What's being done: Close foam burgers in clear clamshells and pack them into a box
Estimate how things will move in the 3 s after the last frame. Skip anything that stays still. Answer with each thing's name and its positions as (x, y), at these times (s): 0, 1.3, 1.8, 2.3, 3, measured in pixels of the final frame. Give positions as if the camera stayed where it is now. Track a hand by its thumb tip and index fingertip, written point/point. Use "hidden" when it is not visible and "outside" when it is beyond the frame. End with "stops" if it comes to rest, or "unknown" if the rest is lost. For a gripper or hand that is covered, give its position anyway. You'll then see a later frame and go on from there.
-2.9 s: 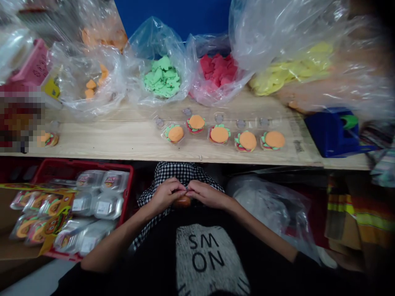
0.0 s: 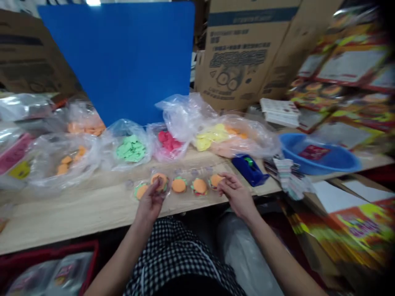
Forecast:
foam burger in clear clamshell: (159, 182) (132, 201) outside outside outside
left hand: (157, 181)/(158, 178) (104, 212)/(110, 206) outside outside outside
right hand: (220, 183)/(221, 176) (120, 211)/(124, 214) (99, 239)/(106, 233) (94, 250)/(100, 244) (94, 261)/(100, 257)

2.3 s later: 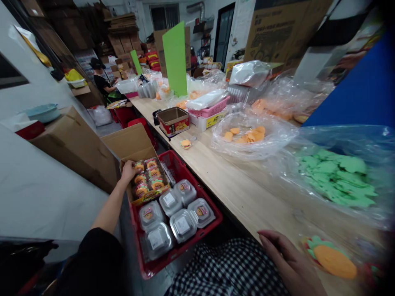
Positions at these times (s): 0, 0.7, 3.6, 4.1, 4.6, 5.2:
foam burger in clear clamshell: (138, 166) (138, 168) (241, 166) stops
cardboard display box of toy burgers: (147, 178) (147, 178) hidden hidden hidden (251, 194)
right hand: (263, 241)/(259, 236) (252, 244)/(247, 240) unknown

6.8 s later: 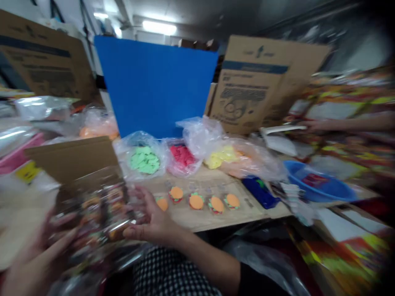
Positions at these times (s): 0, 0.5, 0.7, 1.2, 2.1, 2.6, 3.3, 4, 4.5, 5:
clear plastic divider tray: (99, 210) (103, 219) (101, 222) (101, 220) (103, 221) (104, 221) (102, 221) (104, 221) (98, 221) (104, 217)
right hand: (132, 237)/(136, 189) (116, 212)/(124, 183) (112, 212)/(119, 187) (118, 206)/(124, 193) (124, 235)/(119, 231) (126, 238)/(118, 232) (119, 239)/(116, 236) (120, 240)/(119, 240) (120, 243)/(121, 236) (122, 239)/(122, 231)

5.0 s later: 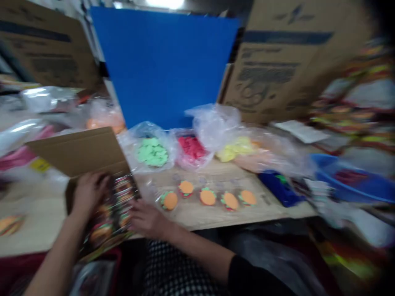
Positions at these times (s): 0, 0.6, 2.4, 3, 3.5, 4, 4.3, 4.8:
foam burger in clear clamshell: (9, 224) (9, 224) (9, 224) hidden hidden (12, 250) outside (161, 264)
left hand: (109, 180)/(110, 177) (130, 200)/(132, 189) (26, 201)/(21, 206) (49, 217)/(53, 206) unknown
right hand: (130, 234)/(130, 225) (136, 236)/(126, 226) (144, 227)/(131, 222) (149, 236)/(139, 231) (157, 237)/(147, 230) (156, 242)/(146, 233) (145, 275)/(136, 254) outside/(169, 238)

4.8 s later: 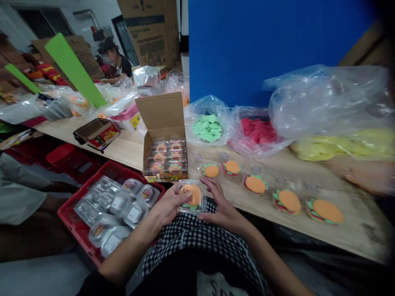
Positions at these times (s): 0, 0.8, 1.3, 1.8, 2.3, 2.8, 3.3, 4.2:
foam burger in clear clamshell: (191, 196) (202, 192) (210, 206) (211, 235) (210, 238) (205, 225) (203, 211) (207, 239)
left hand: (192, 196)/(191, 185) (216, 196)/(207, 184) (222, 220)/(212, 197) (210, 224)/(211, 222) (209, 227)/(207, 230) (213, 226)/(210, 215) (205, 207)/(202, 194) (210, 225)/(209, 227)
right hand: (199, 218)/(201, 181) (218, 188)/(217, 195) (220, 201)/(225, 207) (219, 232)/(223, 239) (217, 235)/(222, 243) (213, 212)/(218, 221) (217, 205)/(218, 213) (212, 231)/(214, 237)

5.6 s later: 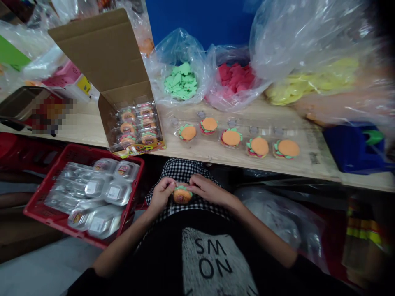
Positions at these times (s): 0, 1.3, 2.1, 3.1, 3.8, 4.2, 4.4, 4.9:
foam burger in clear clamshell: (182, 194) (192, 189) (201, 199) (207, 199) (209, 202) (210, 206) (211, 206) hidden
left hand: (176, 184)/(176, 187) (196, 175)/(196, 177) (202, 191)/(202, 190) (203, 195)/(202, 192) (210, 196)/(208, 198) (212, 199)/(210, 202) (213, 199)/(211, 201) (214, 201)/(212, 204)
right hand: (187, 189)/(192, 192) (205, 186)/(209, 193) (209, 197)/(213, 202) (214, 198)/(221, 204) (214, 203)/(218, 206) (213, 205)/(215, 209) (214, 204)/(216, 209) (212, 205)/(212, 208)

